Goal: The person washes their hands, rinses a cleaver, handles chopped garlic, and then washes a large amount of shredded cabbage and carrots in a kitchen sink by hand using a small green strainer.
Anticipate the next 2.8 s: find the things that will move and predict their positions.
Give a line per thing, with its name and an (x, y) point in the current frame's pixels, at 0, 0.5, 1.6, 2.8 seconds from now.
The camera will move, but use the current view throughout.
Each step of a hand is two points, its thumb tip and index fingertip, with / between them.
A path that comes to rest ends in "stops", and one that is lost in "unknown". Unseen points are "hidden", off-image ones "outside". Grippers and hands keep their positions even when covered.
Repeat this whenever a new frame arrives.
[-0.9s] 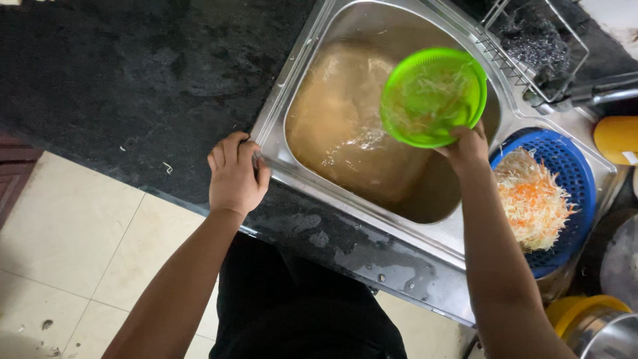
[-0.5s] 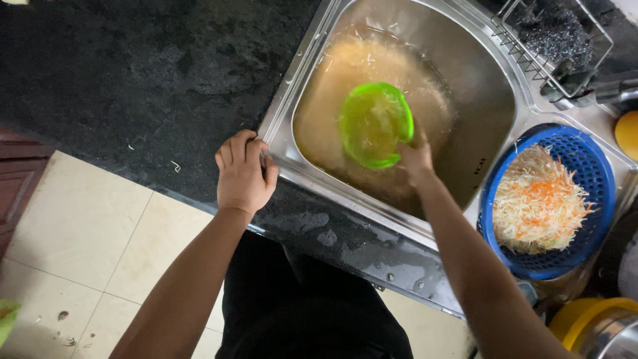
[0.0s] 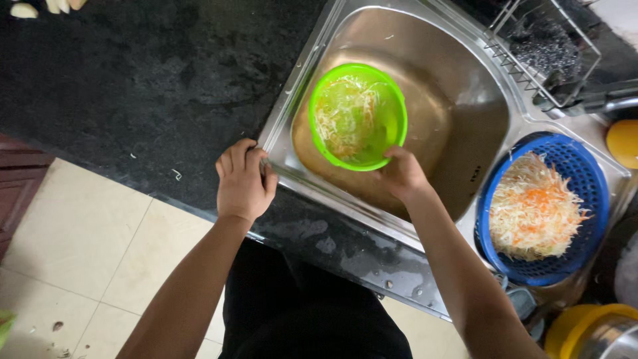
small green plastic strainer: (357, 117) (407, 115) (434, 137) (426, 156)
right hand: (385, 152)/(377, 140) (422, 114)/(410, 118) (451, 156)/(476, 128) (439, 163)/(439, 164)

